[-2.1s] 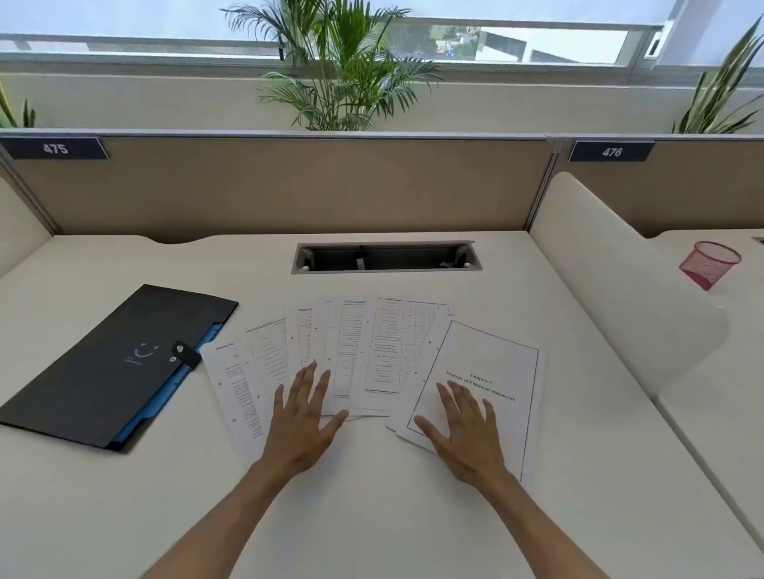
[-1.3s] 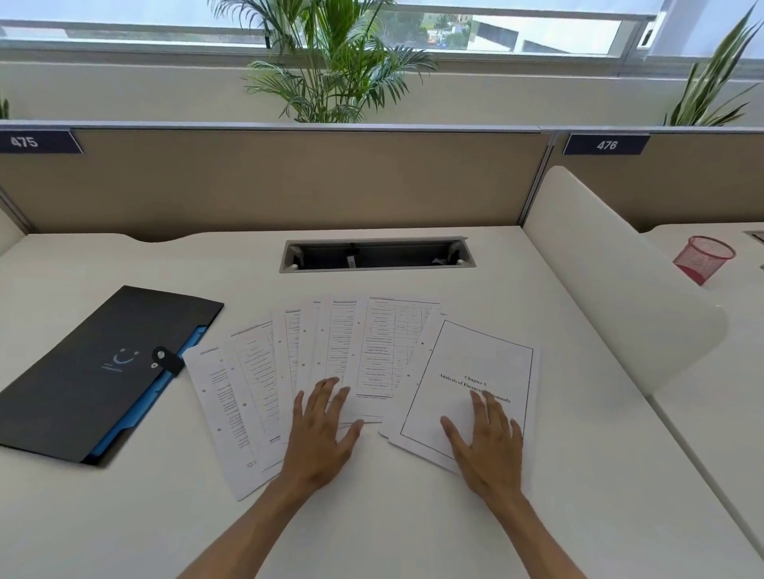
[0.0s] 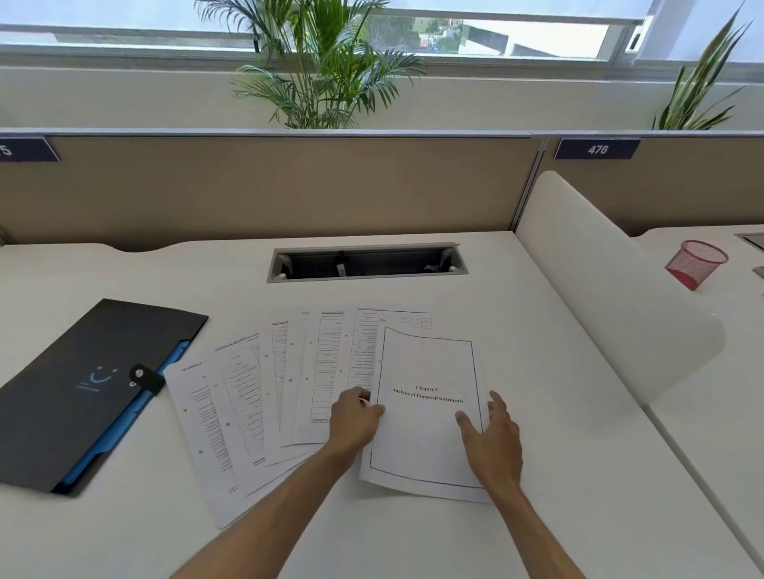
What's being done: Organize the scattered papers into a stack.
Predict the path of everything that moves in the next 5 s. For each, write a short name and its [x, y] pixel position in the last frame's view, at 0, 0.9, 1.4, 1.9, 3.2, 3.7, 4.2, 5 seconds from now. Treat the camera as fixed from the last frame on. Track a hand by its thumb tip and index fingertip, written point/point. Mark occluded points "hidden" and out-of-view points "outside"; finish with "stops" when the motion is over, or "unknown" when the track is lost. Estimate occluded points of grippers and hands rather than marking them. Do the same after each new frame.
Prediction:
paper stack with Chapter 5 cover: [426, 406] [395, 388] [384, 357] [375, 342] [389, 377] [393, 361] [404, 371] [388, 355]
printed sheets with tables: [322, 370] [322, 370] [322, 370] [322, 370] [322, 370] [322, 370] [322, 370] [311, 343]
left hand: [380, 407]/[377, 404] [359, 390]/[358, 385] [344, 368]/[349, 349] [327, 352]/[330, 334] [343, 396]/[351, 386] [337, 373]/[344, 373] [326, 388]/[279, 386] [312, 374]/[307, 356]
right hand: [461, 414]/[494, 393] [428, 406]/[456, 378] [445, 362]/[473, 357] [420, 345]/[411, 347] [426, 403]/[425, 411] [437, 385]/[430, 389] [443, 388]/[451, 376] [429, 376]/[428, 365]

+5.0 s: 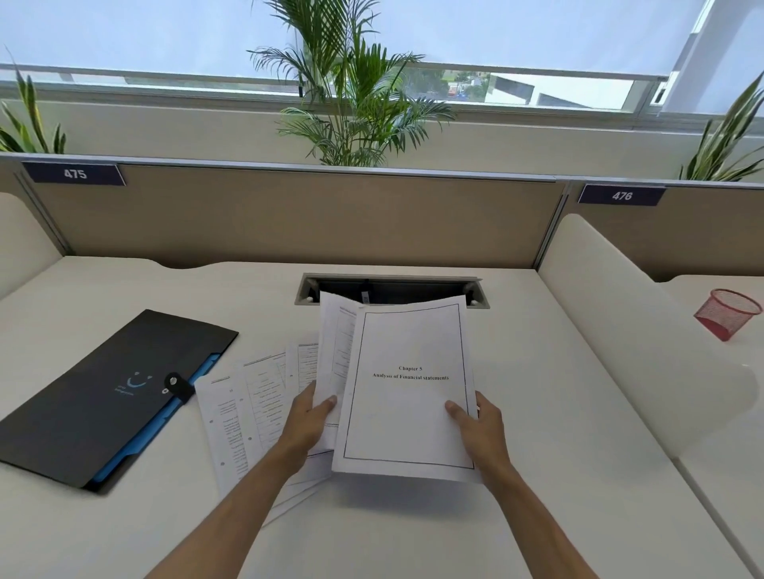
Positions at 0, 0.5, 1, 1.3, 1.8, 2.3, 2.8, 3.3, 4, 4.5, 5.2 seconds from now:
paper stack with Chapter 5 cover: [408, 382] [403, 345] [396, 339] [393, 355] [393, 404] [400, 408] [403, 393] [408, 401] [410, 401] [406, 392] [407, 347]
printed sheets with tables: [273, 388] [273, 388] [273, 388] [273, 388] [273, 388] [273, 388] [273, 388] [273, 388] [297, 417] [302, 407] [308, 346]
left hand: [334, 396]/[329, 377] [342, 382]/[350, 359] [327, 335]/[349, 343] [358, 378]/[358, 365] [360, 390]/[362, 384] [365, 411]/[368, 401] [356, 401]/[356, 386] [301, 419]/[246, 415] [308, 436]/[255, 402] [307, 422]/[298, 399] [328, 386]/[336, 368]
right hand: [449, 406]/[448, 395] [446, 365]/[446, 358] [444, 362]/[442, 351] [431, 380]/[433, 360] [423, 395]/[429, 385] [429, 415]/[430, 413] [438, 407]/[437, 408] [442, 411]/[443, 403] [442, 412]/[444, 402] [440, 405]/[441, 395] [447, 361]/[448, 353]

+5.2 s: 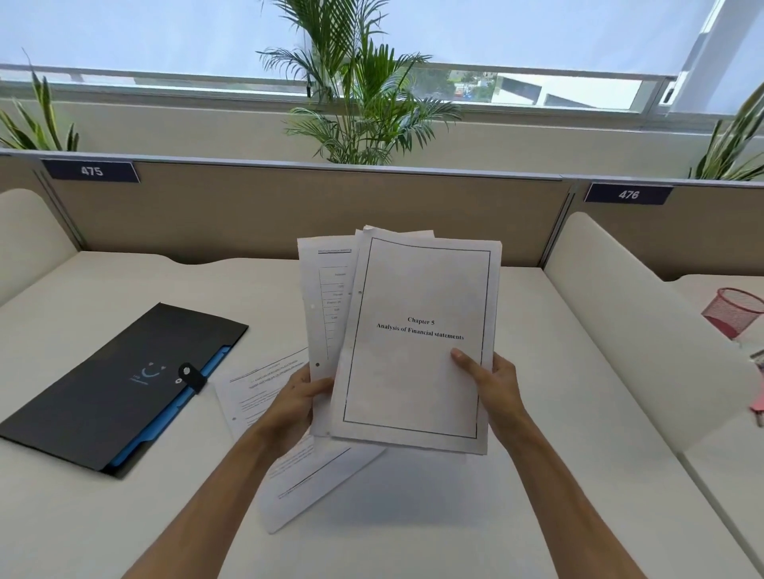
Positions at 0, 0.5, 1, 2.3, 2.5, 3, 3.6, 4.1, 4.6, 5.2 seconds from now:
paper stack with Chapter 5 cover: [414, 339] [407, 342] [408, 344] [402, 373] [393, 370] [394, 384] [395, 383] [384, 375] [375, 363] [374, 351]
printed text sheet: [292, 442] [292, 442] [292, 442] [292, 442] [292, 442] [292, 442] [289, 430] [305, 392] hidden hidden
left hand: [338, 376]/[345, 359] [341, 344]/[355, 341] [361, 366]/[363, 348] [367, 389]/[374, 390] [357, 388]/[360, 378] [277, 401]/[271, 404] [271, 435]/[239, 436] [305, 397]/[308, 385] [317, 388]/[336, 376] [319, 342]/[342, 341]
right hand: [454, 353]/[454, 346] [447, 355]/[485, 314] [441, 363]/[445, 358] [432, 399]/[430, 409] [429, 387]/[426, 395] [429, 393]/[428, 397] [430, 395]/[429, 398] [422, 385]/[421, 385] [417, 368]/[416, 361] [417, 363]/[420, 351]

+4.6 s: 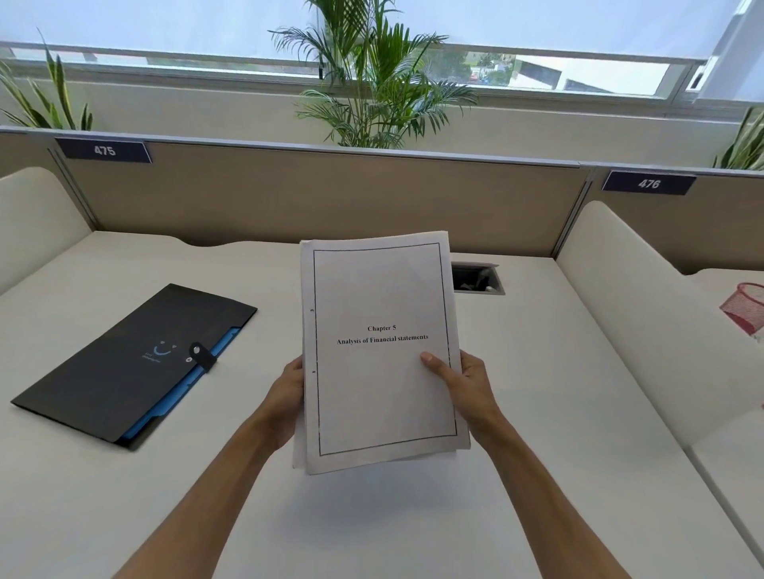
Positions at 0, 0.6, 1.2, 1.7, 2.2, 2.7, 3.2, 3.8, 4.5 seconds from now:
paper stack with Chapter 5 cover: [382, 347] [382, 335] [375, 357] [386, 353] [386, 362] [380, 351] [351, 312] [373, 320] [355, 378]
left hand: [324, 370]/[343, 359] [326, 324]/[350, 324] [348, 357]/[347, 345] [353, 335]/[354, 321] [352, 329]/[355, 323] [346, 334]/[352, 337] [319, 316]/[308, 314] [279, 322]/[279, 302] [301, 393]/[296, 373]
right hand: [424, 353]/[423, 346] [424, 348]/[427, 337] [410, 349]/[410, 340] [418, 329]/[424, 326] [421, 329]/[424, 325] [417, 354]/[417, 363] [413, 367]/[410, 365] [435, 350]/[433, 353] [412, 399]/[408, 393]

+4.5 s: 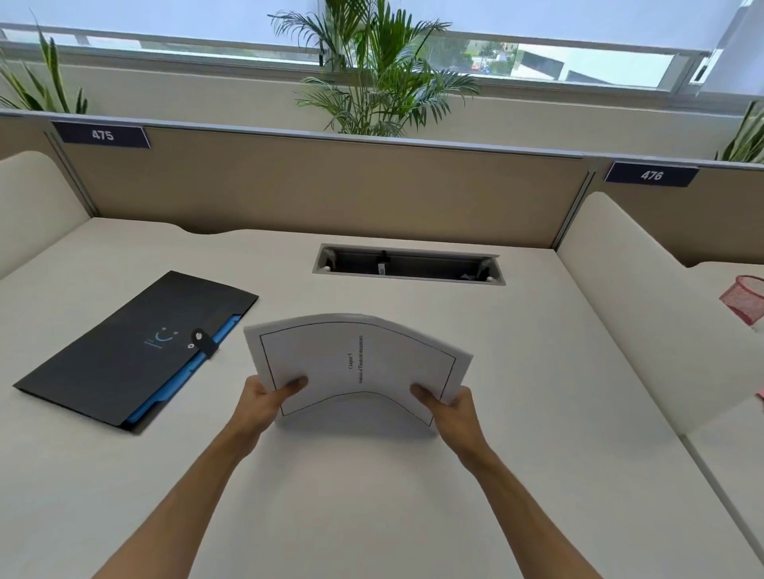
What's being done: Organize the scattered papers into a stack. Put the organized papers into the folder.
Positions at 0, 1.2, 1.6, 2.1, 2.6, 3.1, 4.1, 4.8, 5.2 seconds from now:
paper stack with Chapter 5 cover: [358, 364] [388, 347] [389, 324] [390, 333] [385, 345] [382, 345] [386, 372] stops
left hand: [304, 379]/[298, 360] [331, 307]/[315, 324] [334, 293]/[313, 284] [347, 332]/[356, 345] [349, 349]/[352, 366] [346, 345]/[329, 323] [344, 364]/[331, 357] [329, 362]/[311, 344] [253, 351]/[240, 335]
right hand: [414, 385]/[411, 379] [410, 319]/[420, 331] [427, 311]/[426, 317] [417, 340]/[416, 347] [416, 355]/[429, 390] [426, 354]/[436, 343] [426, 373]/[439, 371] [391, 361]/[405, 347] [311, 367]/[321, 348]

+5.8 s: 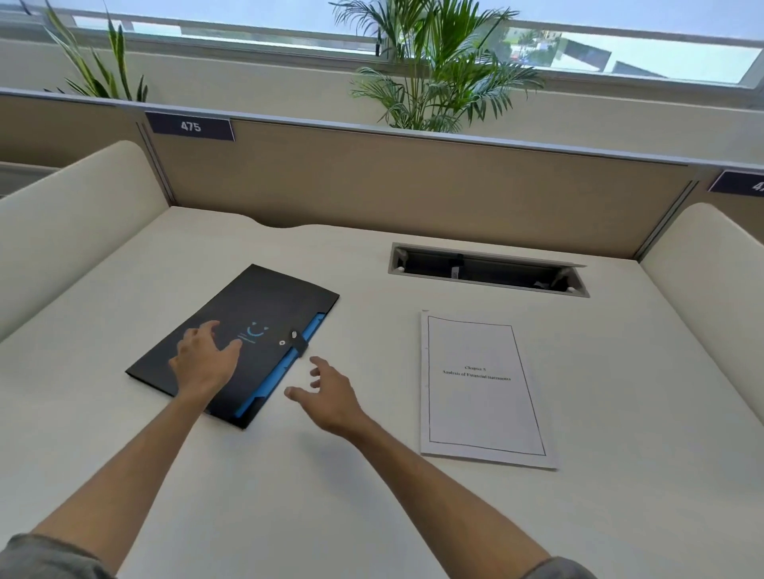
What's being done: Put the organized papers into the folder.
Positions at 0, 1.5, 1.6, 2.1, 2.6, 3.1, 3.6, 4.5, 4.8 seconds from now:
paper stack with Chapter 5 cover: [479, 383] [479, 383] [479, 383] [479, 383] [479, 383] [479, 383] [480, 383] [481, 361] [472, 362]
black folder with blue smiley: [241, 340] [269, 354] [278, 354] [314, 356] stops
left hand: [237, 341]/[216, 326] [234, 382]/[195, 363] [244, 383]/[202, 365] [283, 391]/[244, 375] [343, 389]/[327, 368] [430, 415]/[409, 402] [444, 407]/[425, 386] [434, 388]/[409, 369] [425, 391]/[406, 371]
right hand: [285, 387]/[311, 356] [304, 381]/[308, 385] [314, 381]/[322, 381] [360, 381]/[368, 396] [415, 380]/[423, 358] [470, 406]/[470, 393] [471, 407]/[472, 400] [520, 387]/[515, 384] [508, 386]/[504, 379]

